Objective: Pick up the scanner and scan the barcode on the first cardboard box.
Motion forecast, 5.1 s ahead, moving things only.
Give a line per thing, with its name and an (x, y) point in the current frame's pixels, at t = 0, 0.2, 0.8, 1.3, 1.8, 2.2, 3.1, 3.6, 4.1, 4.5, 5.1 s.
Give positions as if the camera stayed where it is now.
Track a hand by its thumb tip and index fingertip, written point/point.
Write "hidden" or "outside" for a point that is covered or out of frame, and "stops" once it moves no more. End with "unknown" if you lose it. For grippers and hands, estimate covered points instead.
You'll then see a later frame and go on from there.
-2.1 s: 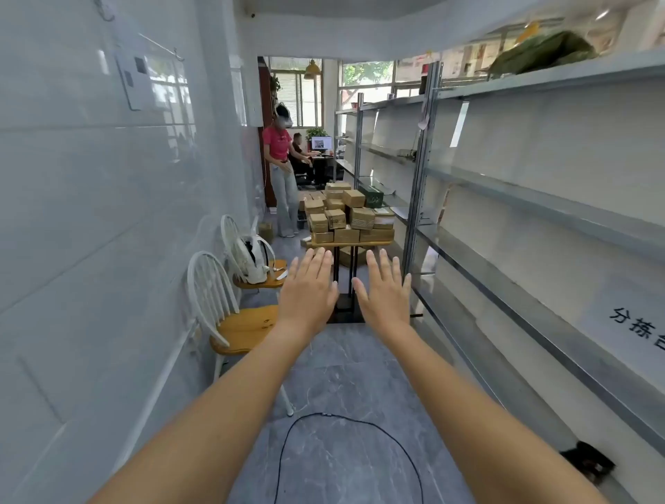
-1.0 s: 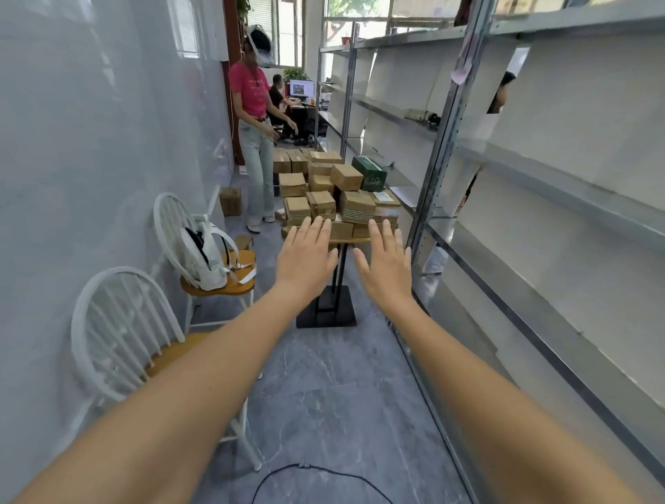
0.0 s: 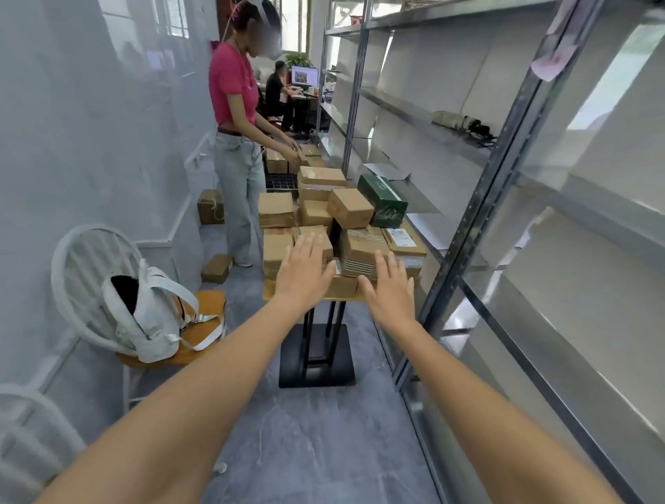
small brown cardboard box with white label: (350, 207) (350, 207) (350, 207) (351, 202) (345, 192) (331, 180) (318, 167) (325, 172) (331, 176) (346, 191) (413, 218)
left hand: (332, 258)/(317, 232) (337, 219)/(327, 197) (346, 201)/(338, 189) (345, 199)/(336, 195) (337, 190)/(327, 185) (329, 173)/(321, 169) (310, 161)/(315, 165) (318, 162)/(316, 165) (321, 165)/(327, 170) (337, 180)/(346, 189) (402, 204)/(413, 214)
right hand: (362, 274)/(379, 249) (364, 229)/(380, 208) (358, 208)/(368, 196) (353, 202)/(358, 198) (348, 194)/(361, 187) (347, 171)/(346, 167) (316, 162)/(329, 157) (309, 181)/(329, 163) (321, 174)/(344, 153) (331, 189)/(361, 168) (398, 216)/(426, 194)

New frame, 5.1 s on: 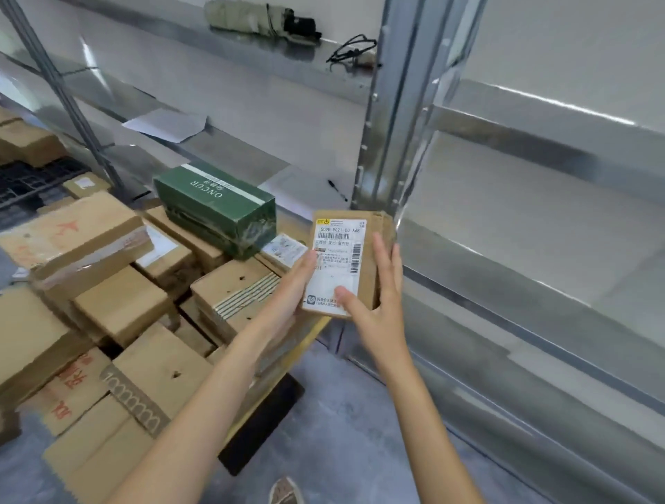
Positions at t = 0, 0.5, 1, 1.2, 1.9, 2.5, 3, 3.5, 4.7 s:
small brown cardboard box with white label: (346, 264) outside outside outside outside outside outside outside outside
left hand: (317, 252)/(336, 252) (519, 367)/(510, 338) outside outside outside outside outside outside outside
right hand: (335, 290)/(371, 234) (625, 441)/outside outside outside outside outside outside outside outside

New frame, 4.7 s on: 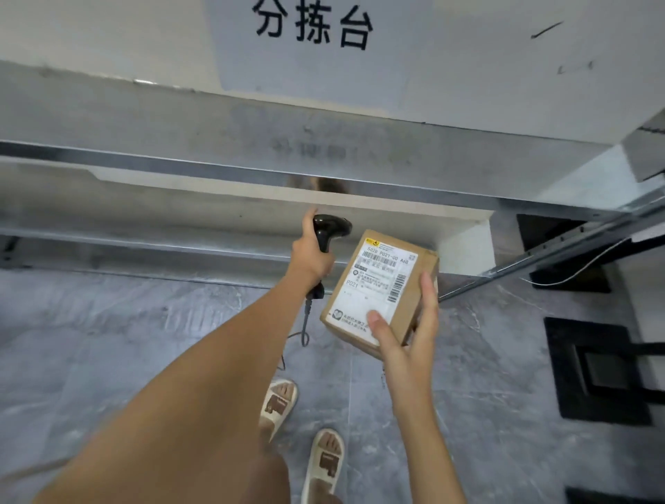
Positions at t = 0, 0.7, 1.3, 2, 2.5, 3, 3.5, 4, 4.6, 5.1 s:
small brown cardboard box with white label: (379, 293) (479, 225) (509, 226) (486, 251) (496, 235) (609, 203) outside hidden outside hidden
black corded barcode scanner: (325, 244) (284, 194) (293, 365) (246, 415) (263, 385) (305, 279) hidden hidden hidden hidden
left hand: (324, 257)/(314, 208) (311, 231)/(194, 59) unknown
right hand: (370, 313)/(425, 271) (488, 319)/outside (499, 350)/outside (480, 397)/outside (489, 372)/outside unknown

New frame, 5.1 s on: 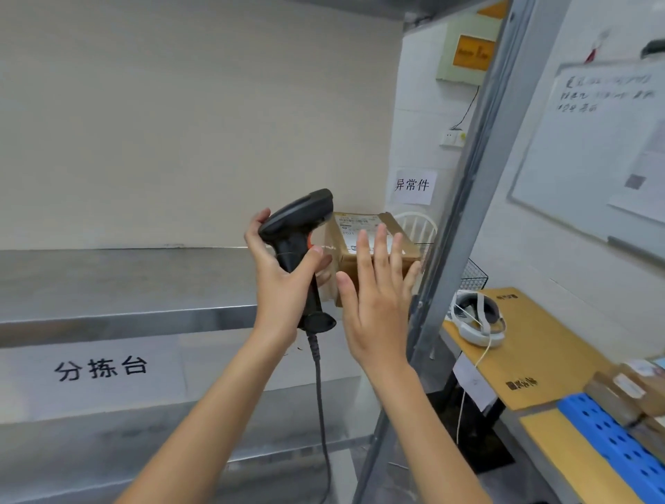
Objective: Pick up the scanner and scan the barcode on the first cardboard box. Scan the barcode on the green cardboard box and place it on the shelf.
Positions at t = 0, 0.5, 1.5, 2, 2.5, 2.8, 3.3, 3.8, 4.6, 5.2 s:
black corded barcode scanner: (297, 242) (326, 234) hidden hidden hidden hidden hidden hidden hidden hidden
left hand: (320, 248)/(275, 210) (346, 243)/(306, 199) unknown
right hand: (343, 268)/(366, 228) (359, 258)/(375, 220) outside unknown

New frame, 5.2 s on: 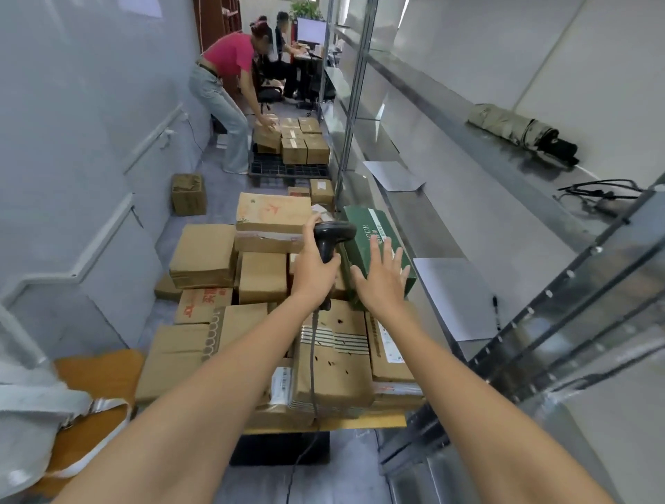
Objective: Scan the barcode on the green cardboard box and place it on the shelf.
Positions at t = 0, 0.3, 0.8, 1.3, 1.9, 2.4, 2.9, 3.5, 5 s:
black corded barcode scanner: (329, 243) (330, 254) (324, 260) (305, 251) (331, 249) (333, 255) (306, 268) (303, 252) (296, 237)
green cardboard box: (376, 247) (376, 247) (377, 254) (361, 253) (370, 274) (371, 281) (366, 265) (370, 251) (371, 258)
left hand: (335, 255)/(317, 214) (336, 265)/(319, 228) (332, 270)/(314, 235) (319, 259)/(287, 230) (339, 259)/(325, 223) (342, 268)/(329, 229) (319, 274)/(293, 250) (319, 261)/(292, 228) (306, 255)/(282, 207)
right hand: (355, 265)/(377, 234) (356, 254)/(382, 231) (354, 258)/(376, 236) (369, 254)/(386, 238) (352, 288)/(388, 264) (333, 285)/(389, 256) (369, 273)/(396, 248) (355, 283)/(390, 243) (351, 294)/(387, 253)

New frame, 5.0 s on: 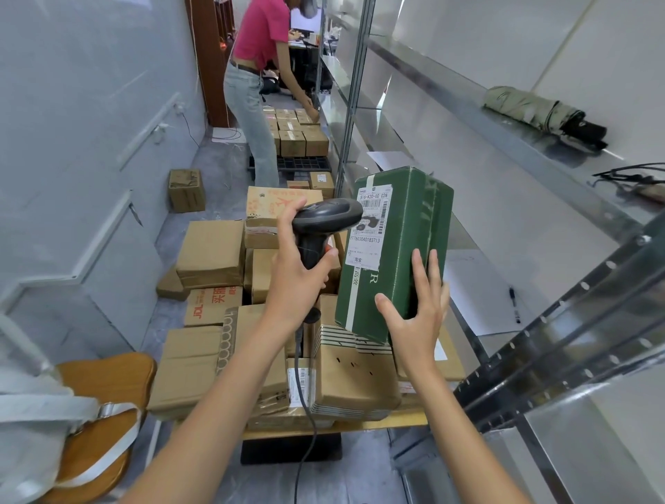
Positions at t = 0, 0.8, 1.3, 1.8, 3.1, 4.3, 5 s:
black corded barcode scanner: (320, 234) (358, 257) (487, 348) outside hidden hidden hidden
green cardboard box: (395, 254) (438, 282) (623, 462) outside hidden hidden hidden
left hand: (331, 253)/(305, 201) (367, 271)/(354, 219) (492, 371)/(488, 303) outside unknown
right hand: (380, 294)/(418, 249) (428, 322)/(474, 275) outside outside unknown

